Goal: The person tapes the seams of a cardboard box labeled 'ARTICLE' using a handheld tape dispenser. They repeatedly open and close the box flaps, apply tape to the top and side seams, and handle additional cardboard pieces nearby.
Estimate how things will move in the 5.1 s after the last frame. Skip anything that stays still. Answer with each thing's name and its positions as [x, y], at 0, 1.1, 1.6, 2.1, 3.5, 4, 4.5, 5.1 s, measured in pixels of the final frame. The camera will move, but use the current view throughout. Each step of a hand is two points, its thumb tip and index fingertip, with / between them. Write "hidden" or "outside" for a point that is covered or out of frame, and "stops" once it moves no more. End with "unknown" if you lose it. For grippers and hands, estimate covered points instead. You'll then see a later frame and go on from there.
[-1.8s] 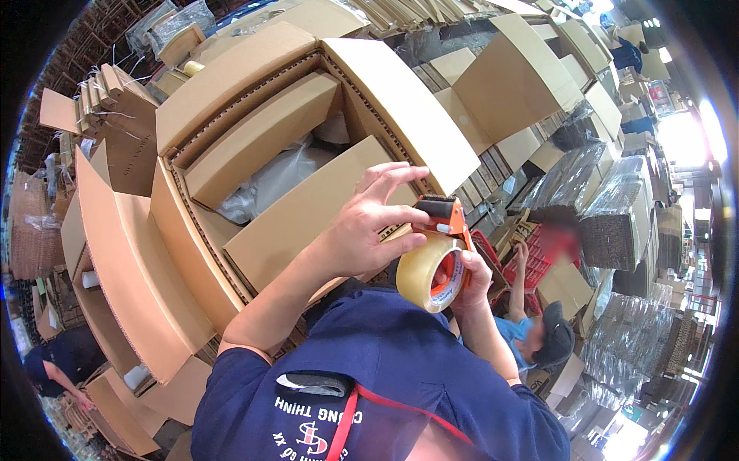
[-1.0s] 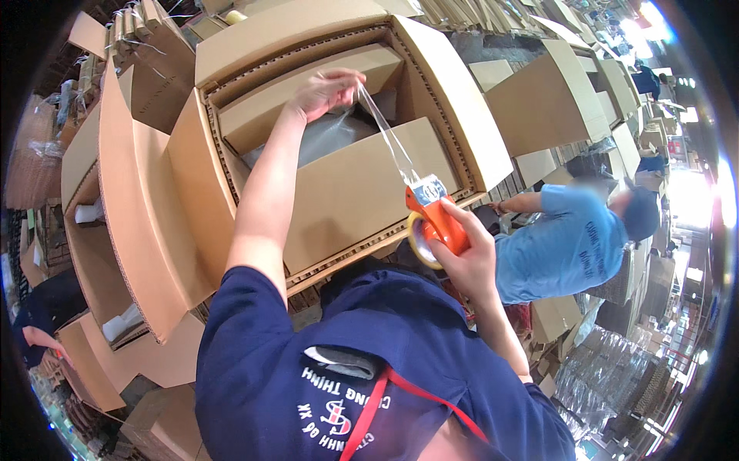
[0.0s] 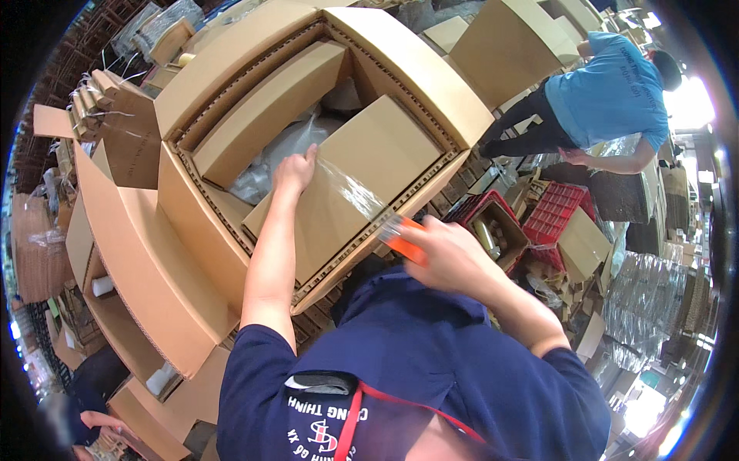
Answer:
orange tape dispenser with clear tape roll: [403, 240] [494, 252] [515, 186] [525, 132] [451, 32] [410, 11] outside outside
left hand: [314, 146]/[304, 162] [380, 184]/[377, 154] [365, 177]/[357, 136] [347, 204]/[314, 222] [425, 75]/[408, 70] [391, 24]/[391, 33] outside outside
right hand: [414, 258]/[406, 241] [484, 251]/[485, 246] [494, 258]/[497, 262] [528, 127]/[526, 119] [447, 34]/[449, 25] [415, 11]/[417, 12] outside outside

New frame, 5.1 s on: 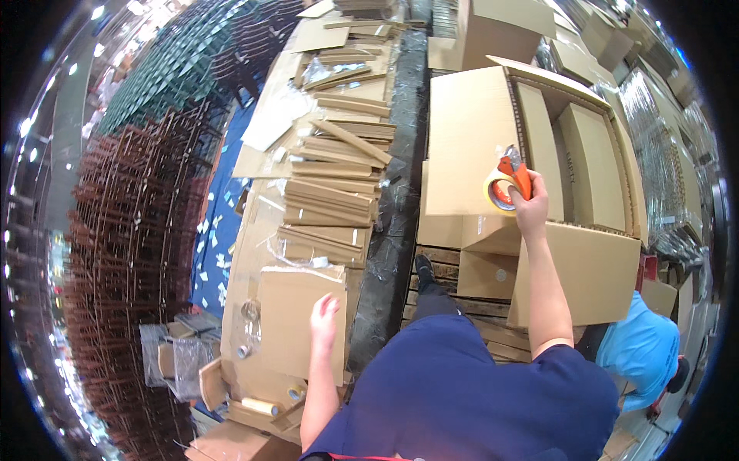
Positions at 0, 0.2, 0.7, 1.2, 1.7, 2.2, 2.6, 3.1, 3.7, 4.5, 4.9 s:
orange tape dispenser with clear tape roll: [508, 183] [541, 167] [557, 217] [511, 53] [508, 104] [417, 27] [392, 45] [387, 40] [407, 63] [447, 95] [447, 97]
bundle of cardboard edge protectors: hidden hidden hidden [372, 9] [372, 9] [372, 9] [372, 9] [342, 41] [366, 27] [359, 105] [363, 110]
left hand: [337, 298]/[333, 289] [441, 229]/[433, 208] [495, 225]/[491, 229] [439, 69]/[434, 73] [417, 73]/[411, 82] [402, 23]/[408, 31] [397, 39]/[388, 50] [391, 33]/[383, 46] [408, 53]/[407, 68] [444, 90]/[445, 100] [443, 93]/[445, 102]
right hand: [510, 186]/[518, 170] [543, 169]/[552, 160] [557, 217]/[570, 211] [517, 54]/[521, 52] [504, 99]/[505, 103] [419, 29]/[417, 31] [381, 45]/[382, 43] [376, 54]/[375, 49] [395, 29]/[395, 34] [367, 128]/[366, 122] [373, 127]/[371, 126]

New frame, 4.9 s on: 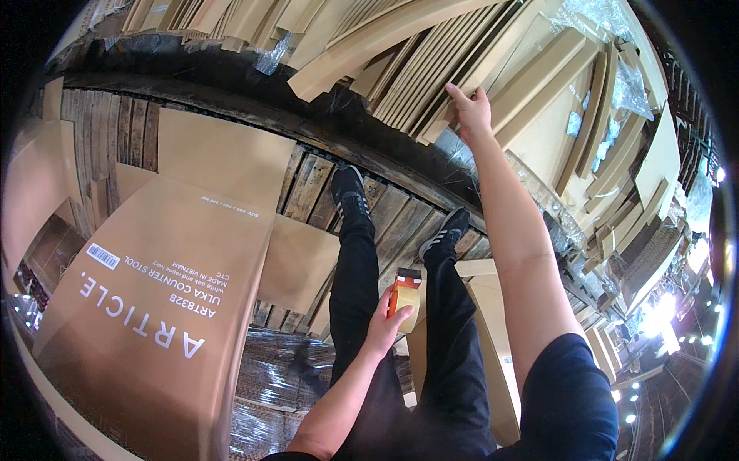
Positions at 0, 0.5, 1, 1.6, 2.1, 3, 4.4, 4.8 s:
orange tape dispenser with clear tape roll: [404, 300] [409, 297] [434, 345] [84, 422] hidden hidden hidden hidden
bundle of cardboard edge protectors: [485, 63] [511, 75] [619, 367] hidden hidden hidden hidden hidden
left hand: [413, 304]/[402, 281] [419, 301]/[405, 279] [421, 350]/[417, 308] unknown
right hand: [449, 80]/[460, 81] [444, 99]/[477, 100] [555, 293]/[547, 276] [568, 357]/[572, 319] unknown

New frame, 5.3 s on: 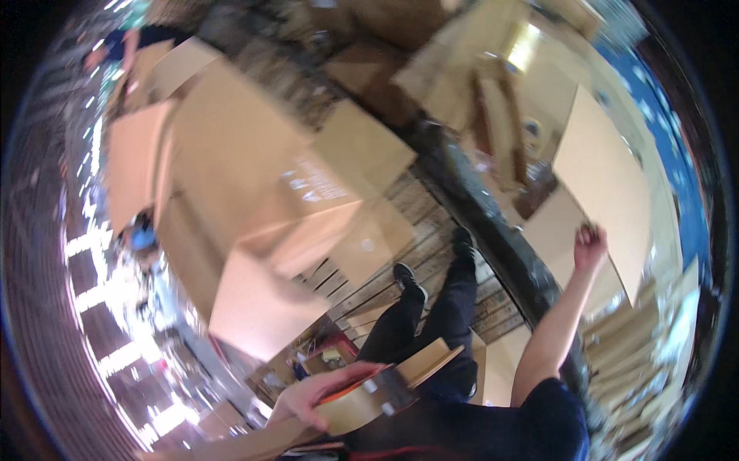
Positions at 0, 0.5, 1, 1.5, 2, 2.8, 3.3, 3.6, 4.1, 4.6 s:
orange tape dispenser with clear tape roll: [364, 399] [245, 411] [206, 396] [182, 363] [181, 340] [167, 324] [161, 322] [160, 313] [143, 281] [133, 265]
bundle of cardboard edge protectors: [306, 426] [237, 444] [215, 422] [193, 394] [187, 376] [171, 352] [160, 346] [161, 334] [190, 323] [175, 331]
flat square cardboard sheet: [606, 184] [194, 206] [169, 247] [180, 222] [175, 235] [175, 235] [196, 213] [196, 193] [211, 181] [211, 181]
left hand: [319, 437]/[375, 368] [236, 437]/[249, 381] [208, 415]/[204, 374] [183, 385]/[182, 340] [180, 363]/[184, 321] [165, 342]/[170, 307] [157, 344]/[164, 303] [159, 337]/[160, 292] [143, 305]/[147, 273] [133, 282]/[134, 257]
right hand: [598, 220]/[595, 228] [229, 248]/[233, 246] [186, 272]/[204, 288] [201, 250]/[192, 235] [109, 243]/[99, 229] [186, 167]/[181, 142] [188, 202]/[186, 173] [172, 206]/[179, 180] [181, 276]/[186, 269] [176, 314]/[180, 301]

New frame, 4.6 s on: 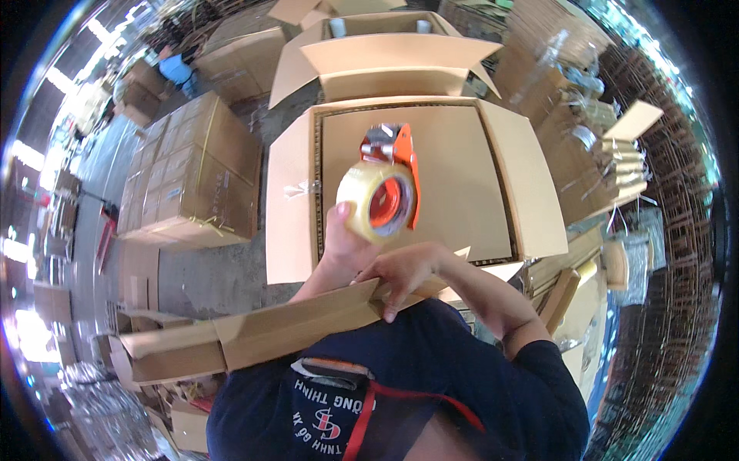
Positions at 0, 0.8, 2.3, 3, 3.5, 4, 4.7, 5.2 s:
orange tape dispenser with clear tape roll: [380, 187] [312, 220] [542, 214] [585, 162] [507, 155] [501, 170] [432, 129] [432, 129]
bundle of cardboard edge protectors: [294, 325] [469, 171] [447, 157] [382, 2] [357, 80] [397, 84] [369, 147] [381, 116]
left hand: [336, 198]/[376, 172] [290, 235]/[303, 211] [443, 164]/[450, 136] [426, 38]/[412, 31] [390, 118]/[380, 110] [381, 155]/[365, 152] [363, 164]/[350, 176] [453, 154]/[429, 113]
right hand: [393, 322]/[362, 293] [434, 177]/[437, 168] [545, 224]/[551, 205] [585, 180]/[581, 158] [512, 169]/[497, 149] [498, 175]/[497, 162] [457, 137]/[459, 138] [475, 112]/[479, 113]

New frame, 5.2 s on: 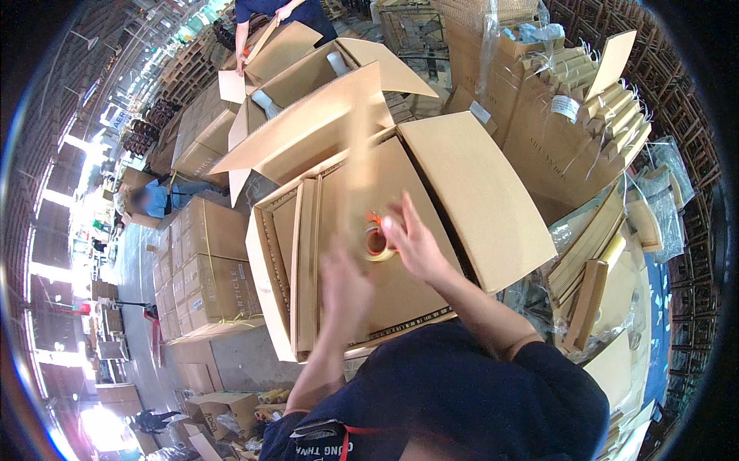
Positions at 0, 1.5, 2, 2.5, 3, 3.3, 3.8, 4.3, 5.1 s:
bundle of cardboard edge protectors: [306, 263] [306, 263] [306, 263] [306, 263] [306, 263] [288, 232] [297, 244] [276, 177] [265, 201]
single cardboard edge protector: [357, 179] [487, 276] [426, 204] [419, 204] [417, 199] [407, 196] [389, 197] stops
left hand: [380, 272]/[339, 238] [414, 202]/[398, 181] [447, 257]/[449, 239] [430, 255]/[437, 243] [408, 280]/[412, 267] [310, 283]/[285, 278] [314, 273]/[298, 271] [289, 272]/[286, 241] [309, 281]/[298, 257]
right hand: [382, 221]/[399, 200] [441, 228]/[450, 185] [401, 196]/[409, 167] [399, 191]/[401, 172] [397, 191]/[401, 169] [393, 186]/[395, 170] [318, 249]/[323, 255] [291, 226]/[286, 224] [278, 254]/[280, 230]

